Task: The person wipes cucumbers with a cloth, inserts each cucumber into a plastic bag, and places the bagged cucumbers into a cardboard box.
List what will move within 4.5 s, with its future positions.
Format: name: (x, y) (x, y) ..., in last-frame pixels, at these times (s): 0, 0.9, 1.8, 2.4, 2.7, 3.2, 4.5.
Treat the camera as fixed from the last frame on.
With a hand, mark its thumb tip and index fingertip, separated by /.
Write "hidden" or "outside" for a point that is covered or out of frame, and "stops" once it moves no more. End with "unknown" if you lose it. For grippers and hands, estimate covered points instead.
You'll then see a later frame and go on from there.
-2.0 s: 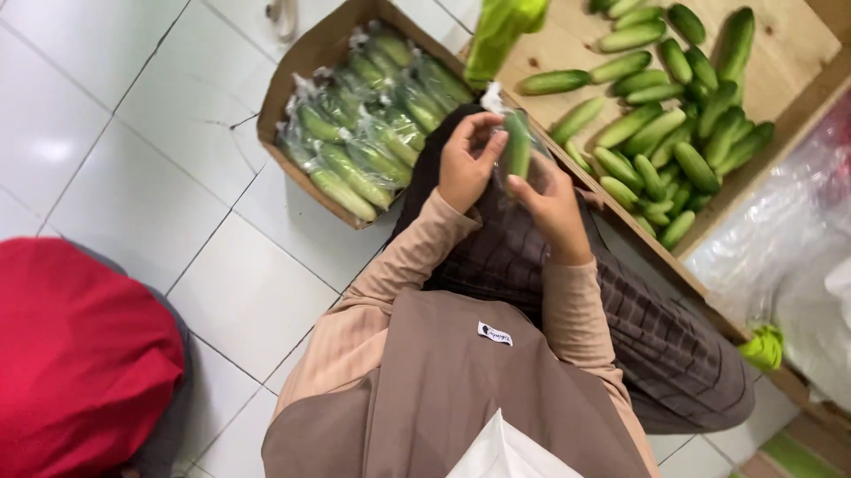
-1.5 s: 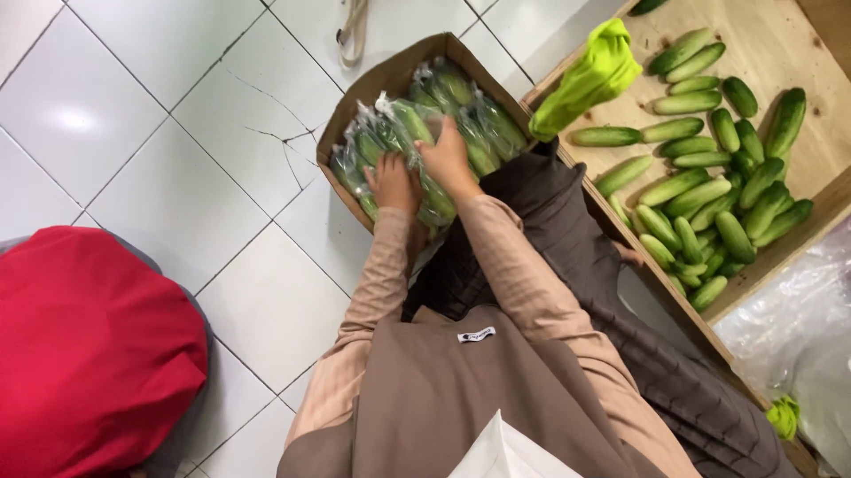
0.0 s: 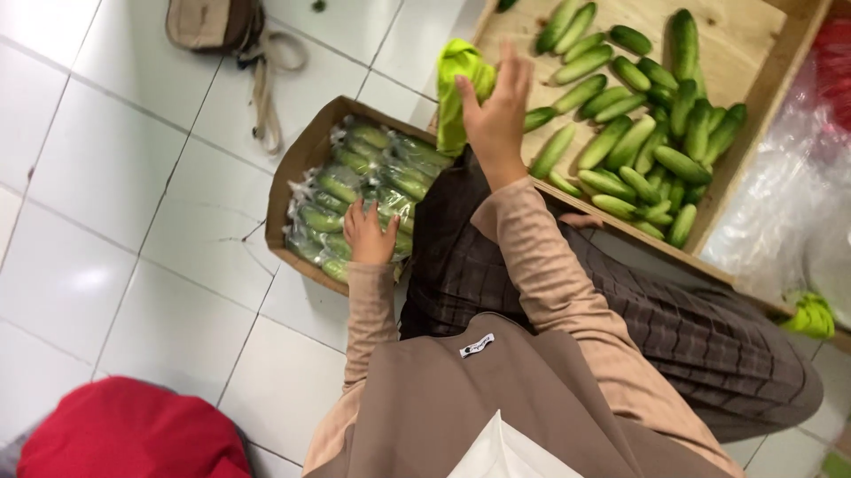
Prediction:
lime green cloth: (457, 88) (656, 247) (645, 232) (670, 244) (629, 248) (627, 237) (610, 229)
green cucumber: (536, 119) (536, 119) (532, 122) (632, 180) (630, 217) (657, 229) (628, 218)
left hand: (396, 216)/(376, 203) (549, 183)/(551, 169) (520, 150)/(506, 135) (624, 190)/(618, 161) (612, 218)/(612, 220) (624, 251)/(627, 235) (582, 213)/(584, 221)
right hand: (458, 75)/(504, 37) (651, 242)/(674, 228) (658, 238)/(662, 221) (671, 245)/(697, 226) (635, 242)/(673, 217) (660, 228)/(640, 218) (612, 230)/(643, 213)

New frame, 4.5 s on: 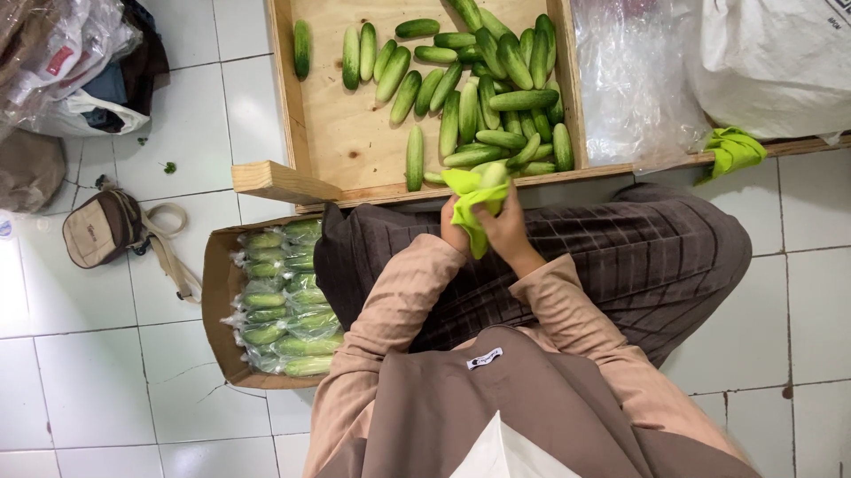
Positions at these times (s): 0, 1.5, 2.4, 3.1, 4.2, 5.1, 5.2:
lime green cloth: (473, 203) (471, 215) (470, 234) (492, 221) (478, 224) stops
green cucumber: (489, 181) (489, 188) (461, 190) (458, 183) (465, 187) (479, 193) (476, 191)
left hand: (469, 192)/(475, 197) (472, 194)/(476, 189) (453, 180)/(464, 167) (444, 180)/(445, 154) (459, 187)/(462, 164) (476, 198)/(488, 177) (470, 194)/(482, 175)
right hand: (476, 203)/(492, 172) (465, 207)/(483, 171) (467, 209)/(468, 216) (508, 194)/(491, 197) (483, 195)/(467, 196) (481, 201)/(472, 194) (483, 206)/(470, 198)

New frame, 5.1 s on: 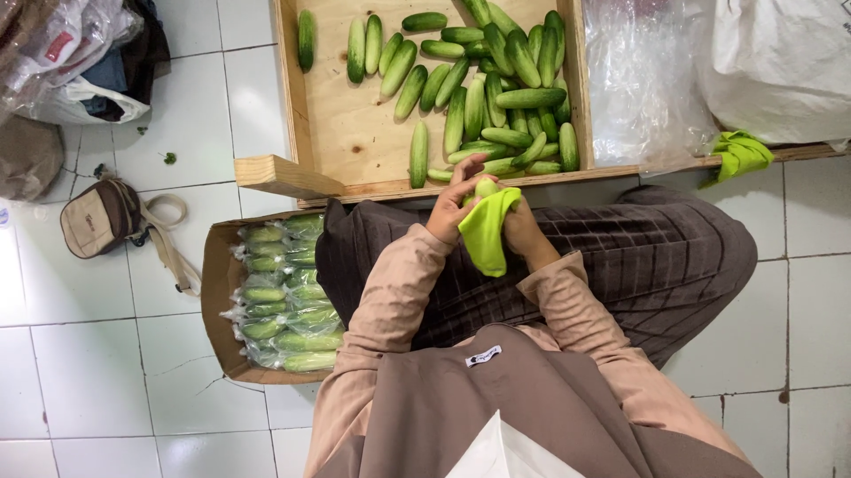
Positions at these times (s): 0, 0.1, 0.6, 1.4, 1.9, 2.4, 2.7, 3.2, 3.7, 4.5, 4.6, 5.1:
green cucumber: (487, 191) (483, 189) (461, 182) (475, 190) (490, 199) (478, 194) (460, 187) (456, 186) (457, 183) (458, 195) (465, 195) (482, 186)
left hand: (483, 197)/(496, 176) (477, 193)/(490, 173) (447, 173)/(451, 153) (473, 190)/(466, 165) (490, 207)/(496, 185) (470, 189)/(474, 171) (447, 173)/(446, 158) (428, 163)/(441, 149) (427, 166)/(434, 155) (436, 177)/(439, 172) (445, 180)/(459, 178) (480, 185)/(494, 183)
right hand: (487, 200)/(478, 192) (490, 204)/(476, 196) (480, 205)/(469, 215) (480, 206)/(484, 169) (486, 199)/(484, 168) (474, 215)/(467, 177) (472, 223)/(460, 201) (473, 213)/(466, 217) (501, 186)/(480, 207) (467, 217)/(465, 180) (465, 220)/(470, 181) (499, 185)/(481, 190)

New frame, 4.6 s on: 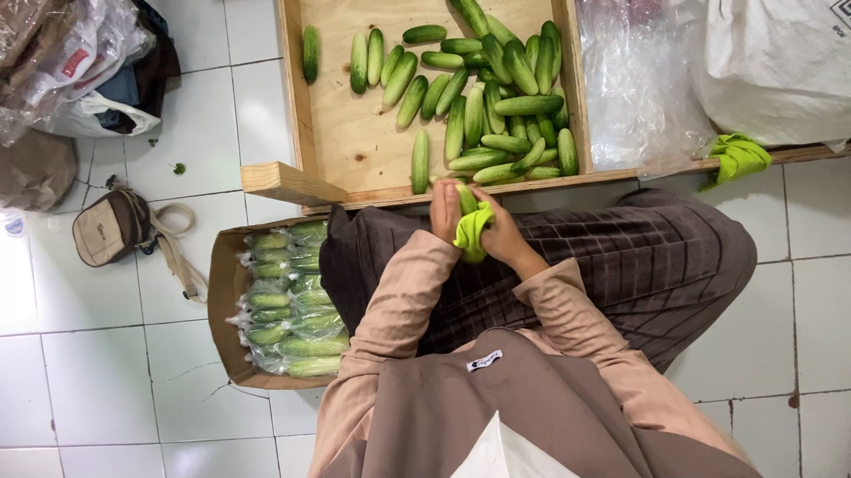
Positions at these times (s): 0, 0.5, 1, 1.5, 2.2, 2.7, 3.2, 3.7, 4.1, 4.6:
lime green cloth: (472, 228) (491, 225) (525, 203) (496, 197) (498, 201) (493, 230) (483, 231) (487, 229) (493, 224) (496, 214)
green cucumber: (465, 199) (482, 191) (498, 182) (513, 174) (512, 176) (479, 188) (478, 197) (464, 191) (459, 187) (442, 195)
left hand: (446, 185)/(460, 183) (480, 189)/(493, 186) (512, 199)/(521, 204) (496, 203)/(471, 175) (499, 215)/(458, 158) (480, 186)/(494, 183) (471, 180)/(483, 183) (454, 183)/(463, 172) (422, 168)/(434, 164) (445, 178)/(432, 171)
right hand: (467, 225)/(471, 186) (498, 189)/(481, 194) (554, 181)/(542, 160) (500, 187)/(504, 164) (494, 194)/(503, 164) (488, 199)/(480, 191) (479, 209)/(469, 189) (479, 203)/(468, 189) (497, 197)/(483, 201) (499, 192)/(491, 180)

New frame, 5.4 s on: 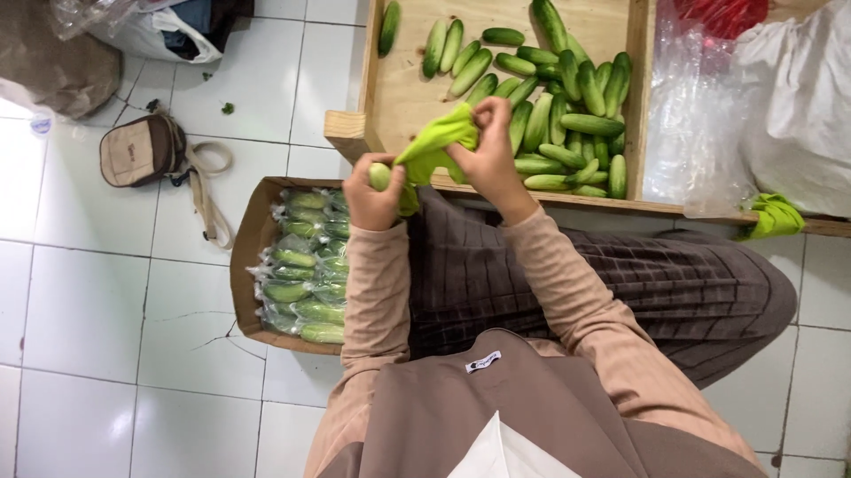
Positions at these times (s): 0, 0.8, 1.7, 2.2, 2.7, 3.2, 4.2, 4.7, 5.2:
lime green cloth: (436, 146) (349, 134) stops
green cucumber: (382, 178) (354, 198) (627, 231) (638, 221) (680, 226) (661, 226) (633, 187) (639, 218) (666, 215)
clear plastic bag: hidden hidden hidden hidden (680, 194) (640, 212) (540, 184) (542, 176) (538, 175)
left hand: (401, 168)/(397, 159) (347, 169)/(341, 175) (617, 187)/(610, 185) (678, 202)/(676, 183) (656, 196)/(671, 190) (601, 239)/(603, 242) (550, 194)/(525, 184) (559, 183)/(541, 170) (556, 189)/(553, 176)
right hand: (443, 140)/(476, 110) (396, 154)/(395, 133) (627, 229)/(619, 235) (642, 218)/(626, 226) (684, 226)/(668, 220) (632, 219)/(641, 221) (625, 213)/(635, 180) (630, 239)/(659, 205) (661, 226)/(680, 193)

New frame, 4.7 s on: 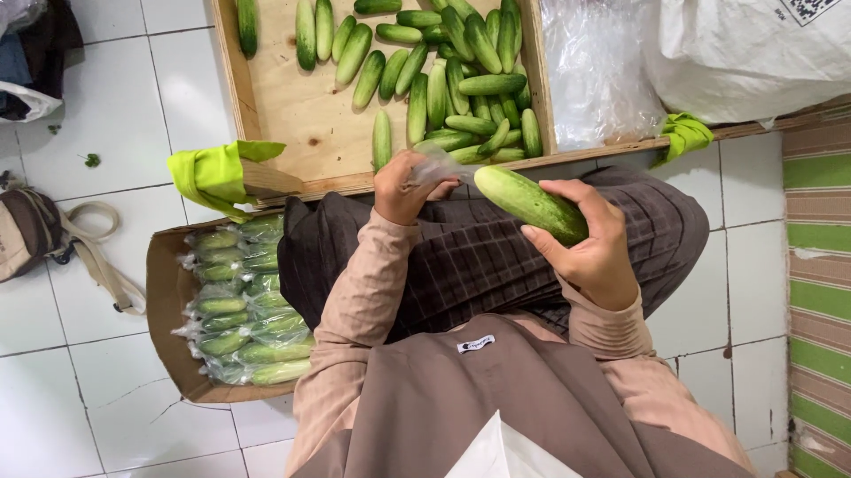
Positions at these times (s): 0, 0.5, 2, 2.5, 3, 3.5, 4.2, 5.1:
green cucumber: (531, 203) (552, 199) (447, 186) (453, 209) (457, 230) hidden hidden hidden
clear plastic bag: (436, 167) (431, 168) (446, 177) (456, 193) (464, 187) (475, 187) (486, 201) hidden
left hand: (455, 171)/(433, 161) (454, 178)/(447, 165) (429, 172)/(445, 158) (446, 174)/(471, 169) (480, 199)/(478, 163) (485, 208)/(481, 136) (484, 218)/(473, 237) (488, 203)/(474, 222)
right hand: (528, 226)/(546, 186) (550, 211)/(559, 173) (450, 173)/(447, 147) (465, 170)/(465, 175) (506, 171)/(517, 133) (468, 177)/(470, 167) (463, 207)/(469, 204) (490, 202)/(485, 189)

